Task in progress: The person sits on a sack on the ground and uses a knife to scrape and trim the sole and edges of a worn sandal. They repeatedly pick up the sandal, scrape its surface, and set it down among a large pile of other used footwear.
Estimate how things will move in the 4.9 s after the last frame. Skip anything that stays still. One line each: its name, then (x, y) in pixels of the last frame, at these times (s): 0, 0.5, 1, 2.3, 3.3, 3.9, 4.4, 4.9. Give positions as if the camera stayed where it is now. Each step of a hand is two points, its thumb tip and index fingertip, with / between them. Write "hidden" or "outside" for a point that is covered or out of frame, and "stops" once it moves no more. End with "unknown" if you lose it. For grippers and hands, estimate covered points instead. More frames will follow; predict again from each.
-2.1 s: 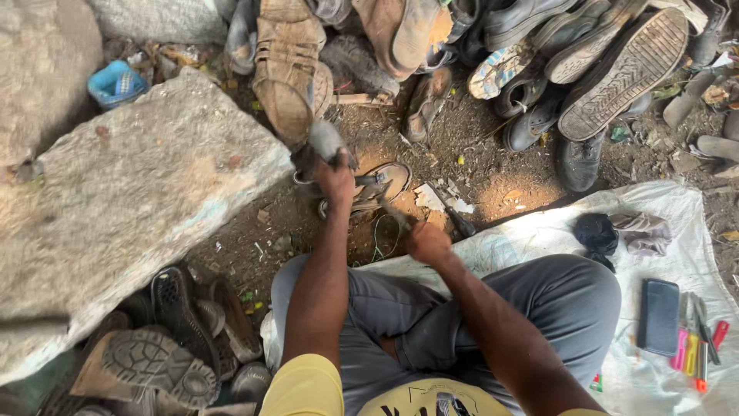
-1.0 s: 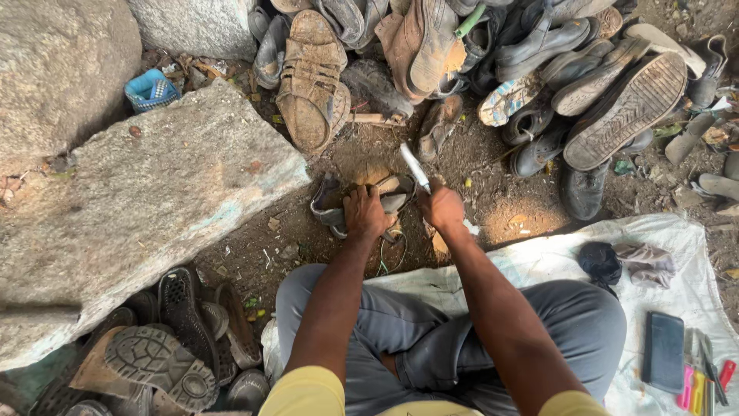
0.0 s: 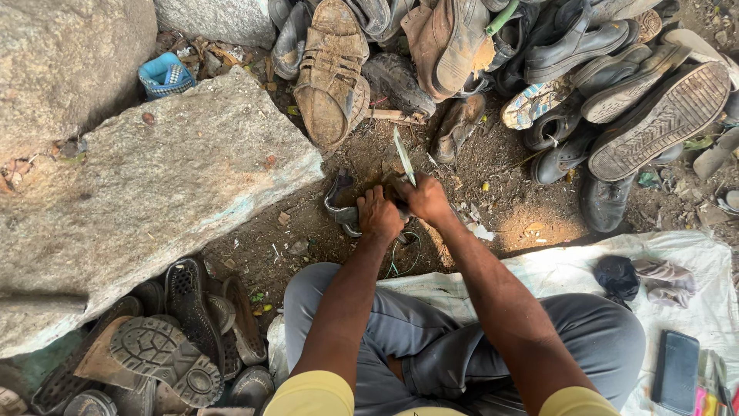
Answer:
knife with blue handle: (405, 159) (460, 175) (484, 196) (477, 194) (484, 184) (487, 216) stops
brown sandal with grey straps: (360, 203) (385, 195) (427, 215) hidden hidden hidden hidden hidden
brown leather shoe: (447, 49) (447, 49) (447, 49) (447, 49) (449, 42) (403, 217) (407, 204) (418, 200)
left hand: (407, 223)/(388, 198) (404, 199)/(391, 183) (410, 227)/(397, 203) unknown
right hand: (401, 183)/(406, 186) (443, 205)/(447, 202) (463, 212)/(461, 206) (461, 209)/(475, 195) (470, 210)/(483, 191) (423, 260)/(439, 210) (418, 249)/(429, 205) (449, 235)/(445, 212)

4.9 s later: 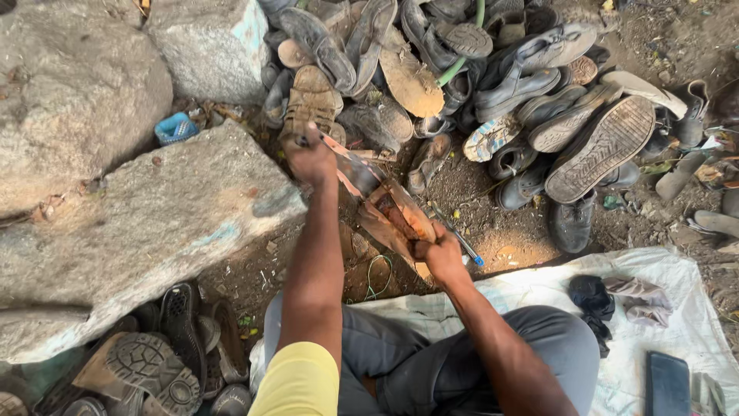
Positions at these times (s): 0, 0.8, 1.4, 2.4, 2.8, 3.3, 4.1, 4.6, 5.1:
knife with blue handle: (462, 240) (462, 240) (462, 240) (462, 240) (462, 240) (462, 240) (462, 240) (462, 240) (448, 217)
brown leather shoe: (395, 220) (492, 207) hidden hidden hidden hidden hidden hidden hidden
dark shoe sole with orange patches: (346, 162) (322, 239) outside (214, 413) stops
small worn grey sandal: (336, 134) (336, 134) (336, 134) (336, 134) (336, 134) (348, 160) (382, 212) stops
left hand: (310, 126)/(299, 134) (234, 270)/(250, 254) (87, 402)/(102, 378) (208, 365)/(203, 336) (361, 175)/(352, 153) (344, 160)/(346, 150) (385, 247)/(366, 210) (386, 229)/(365, 209) (387, 231)/(366, 210)
right hand: (419, 247)/(415, 228) (545, 209)/(536, 194) (458, 236)/(467, 213) (448, 252)/(451, 226) (450, 262)/(447, 236) (449, 255)/(443, 235) (447, 256)/(452, 242) (447, 252)/(450, 238) (471, 246)/(472, 246)

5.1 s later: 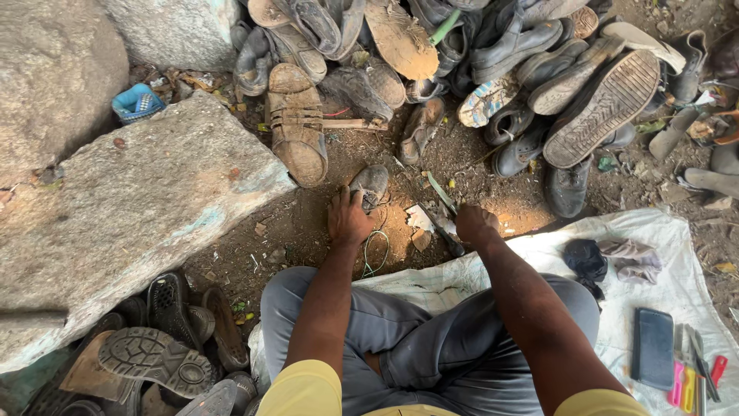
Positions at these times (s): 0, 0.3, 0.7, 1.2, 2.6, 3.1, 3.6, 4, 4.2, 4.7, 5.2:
knife with blue handle: (442, 194) (439, 200) (411, 190) (402, 201) (409, 200) (403, 198) (400, 210) (391, 222) (391, 222) (395, 212) (389, 214)
small worn grey sandal: (368, 187) (366, 186) (368, 189) (368, 191) (375, 192) (373, 192) (378, 201) (378, 196) (378, 196) (377, 196) (370, 194)
left hand: (378, 211)/(355, 188) (376, 209)/(350, 188) (372, 209)/(353, 196) (365, 201)/(354, 206) (373, 202)/(356, 199) (371, 202)/(357, 201) (380, 214)/(363, 199) (378, 206)/(364, 198) (381, 208)/(365, 197) (392, 195)/(371, 186) (385, 184)/(371, 183)
right hand: (464, 221)/(465, 221) (458, 224)/(463, 227) (427, 215)/(425, 209) (421, 218)/(419, 211) (427, 201)/(424, 203) (418, 205)/(414, 207) (403, 214)/(407, 219) (396, 230)/(402, 243) (395, 230)/(400, 234) (404, 230)/(407, 235) (390, 224)/(393, 226)

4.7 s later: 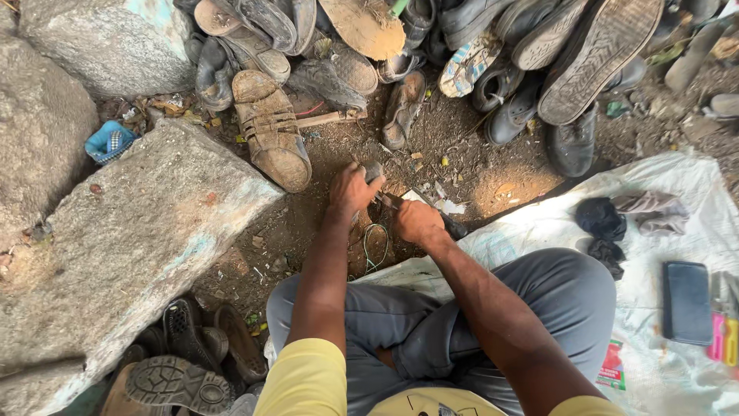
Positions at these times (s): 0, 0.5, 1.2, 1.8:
small worn grey sandal: (369, 185) (365, 182) (361, 183) (342, 183)
left hand: (383, 183)/(361, 177) (374, 173)/(360, 173) (371, 180)/(361, 151) (348, 164)/(331, 150)
right hand: (399, 218)/(405, 222) (385, 214)/(390, 215) (389, 213)/(387, 212) (384, 221)/(394, 221)

